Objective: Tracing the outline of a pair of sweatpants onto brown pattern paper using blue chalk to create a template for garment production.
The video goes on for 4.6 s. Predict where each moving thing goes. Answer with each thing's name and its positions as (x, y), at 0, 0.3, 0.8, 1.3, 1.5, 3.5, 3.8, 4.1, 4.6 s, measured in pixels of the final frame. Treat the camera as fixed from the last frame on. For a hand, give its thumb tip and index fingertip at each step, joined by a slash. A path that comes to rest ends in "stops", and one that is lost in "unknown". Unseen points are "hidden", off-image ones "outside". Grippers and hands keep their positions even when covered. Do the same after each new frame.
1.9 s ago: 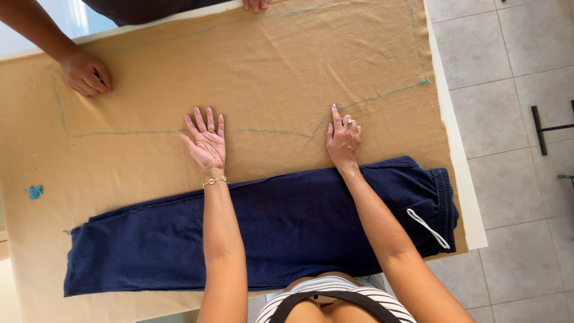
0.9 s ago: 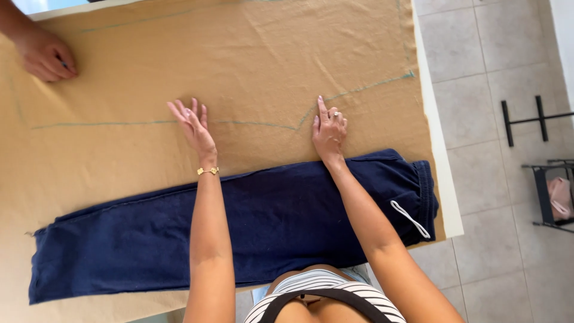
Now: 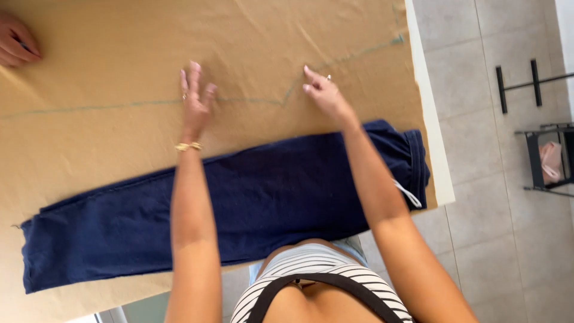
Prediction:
navy blue sweatpants: (247, 205) (247, 205) (249, 208) (255, 237) (240, 218) (261, 204) (285, 206) (327, 280) outside
left hand: (211, 91)/(199, 71) (185, 174)/(178, 155) (97, 257)/(62, 283) (56, 281)/(53, 275) (75, 269)/(68, 268) (285, 169)/(283, 155) (392, 169)/(390, 145) (350, 193)/(351, 180) outside
right hand: (309, 91)/(309, 69) (417, 132)/(424, 115) (399, 207)/(421, 204) (462, 195)/(472, 204) (437, 204)/(448, 200) (420, 254)/(429, 254) (414, 263)/(412, 264) (415, 318)/(425, 290) outside

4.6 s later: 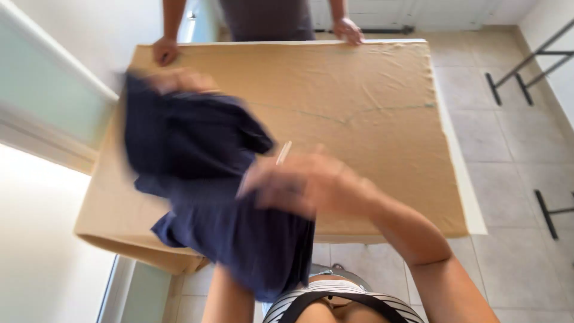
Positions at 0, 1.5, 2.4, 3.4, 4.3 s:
navy blue sweatpants: (215, 179) (292, 193) (305, 188) (296, 173) (316, 189)
left hand: (102, 97)/(103, 87) (298, 220)/(289, 219) (287, 196)/(280, 188) (324, 168)/(320, 158) (319, 163)/(317, 163)
right hand: (265, 207)/(250, 200) (434, 191)/(444, 180) (516, 209)/(528, 184) (329, 165)/(327, 163) (429, 156)/(443, 164)

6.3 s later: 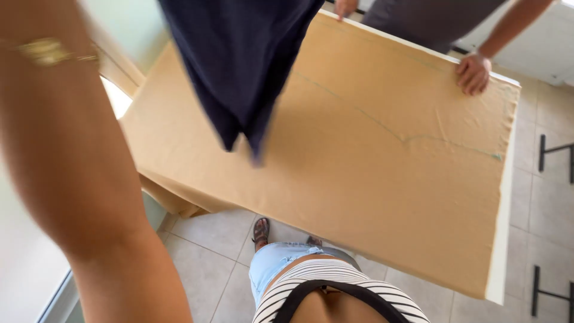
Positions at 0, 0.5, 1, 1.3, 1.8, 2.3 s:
navy blue sweatpants: (242, 54) (291, 44) (320, 153) (318, 189) (342, 191) (331, 196)
left hand: (151, 18)/outside outside (354, 72)/(368, 59) (353, 135)/(357, 132) (360, 134)/(367, 131) (350, 152)/(348, 145)

